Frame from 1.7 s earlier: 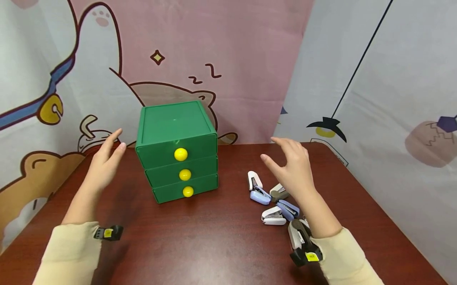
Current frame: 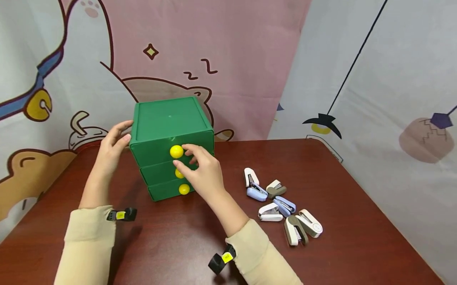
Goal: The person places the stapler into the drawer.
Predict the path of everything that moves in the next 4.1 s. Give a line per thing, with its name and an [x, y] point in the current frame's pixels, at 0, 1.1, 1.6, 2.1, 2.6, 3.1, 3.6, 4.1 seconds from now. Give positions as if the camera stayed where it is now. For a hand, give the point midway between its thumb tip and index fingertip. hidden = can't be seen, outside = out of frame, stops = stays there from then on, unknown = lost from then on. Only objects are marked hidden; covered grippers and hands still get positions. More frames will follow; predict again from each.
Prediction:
green drawer with yellow knob: [174, 149] [175, 155] [176, 163] [178, 168] stops
right hand: [182, 155] [182, 161] [185, 173] [188, 185] [202, 182] [240, 163] [248, 162] [251, 169]

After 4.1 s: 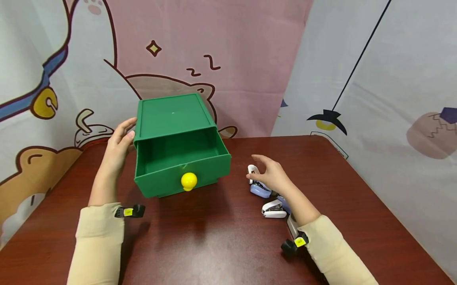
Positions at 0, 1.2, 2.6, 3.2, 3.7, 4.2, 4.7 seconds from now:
white and pink mini stapler: [254, 173] [255, 174] [255, 151] [236, 135] [216, 135] [209, 141] [208, 154]
right hand: [254, 166] [255, 172] [255, 148] [234, 133] [213, 133] [205, 139] [210, 137]

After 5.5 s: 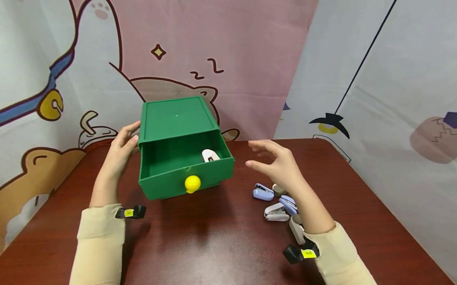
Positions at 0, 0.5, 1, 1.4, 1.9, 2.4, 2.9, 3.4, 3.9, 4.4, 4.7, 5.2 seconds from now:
gray and white mini stapler: [278, 188] [278, 188] [278, 188] [278, 188] [282, 187] [281, 188] [282, 185] [282, 173] [277, 162] [266, 152] [256, 148] [222, 141]
right hand: [253, 154] [270, 166] [280, 175] [284, 181] [285, 185] [285, 186] [286, 182] [287, 170] [282, 160] [272, 150] [261, 145] [226, 140]

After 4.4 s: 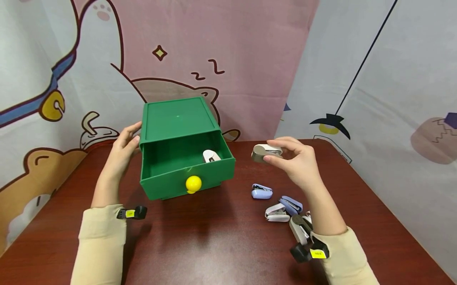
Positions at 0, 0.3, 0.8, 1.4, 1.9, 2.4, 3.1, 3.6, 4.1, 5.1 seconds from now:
gray and white mini stapler: [266, 153] [256, 149] [223, 142] [201, 146] [198, 151] [190, 166] stops
right hand: [272, 150] [262, 146] [227, 140] [204, 144] [201, 149] [208, 140] [243, 151] [256, 163] [262, 177] [261, 191]

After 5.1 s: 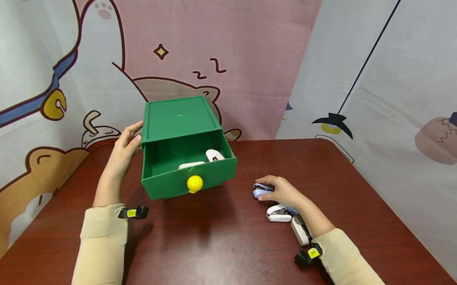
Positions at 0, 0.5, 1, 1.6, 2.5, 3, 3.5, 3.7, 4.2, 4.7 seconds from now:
light blue mini stapler: [263, 191] [263, 189] [264, 179] [261, 164] [237, 143] [208, 140] [193, 147] [187, 149] [185, 156] [188, 152]
right hand: [263, 190] [262, 189] [262, 179] [259, 161] [233, 141] [204, 138] [188, 146] [183, 148] [182, 151] [186, 143]

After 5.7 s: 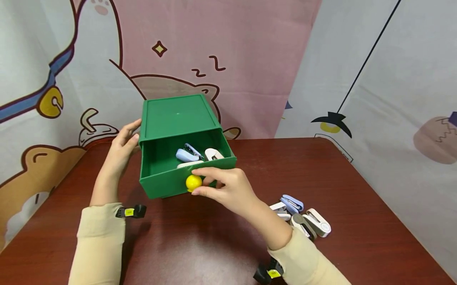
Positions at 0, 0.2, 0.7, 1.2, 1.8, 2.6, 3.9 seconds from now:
green drawer with yellow knob: [187, 169] [187, 169] [183, 161] [182, 150] [181, 146] stops
green drawer with yellow knob: hidden hidden hidden [184, 169] [184, 169] [184, 168] [190, 186]
right hand: [198, 187] [196, 187] [189, 173] [187, 154] [189, 151] [192, 170] [198, 203]

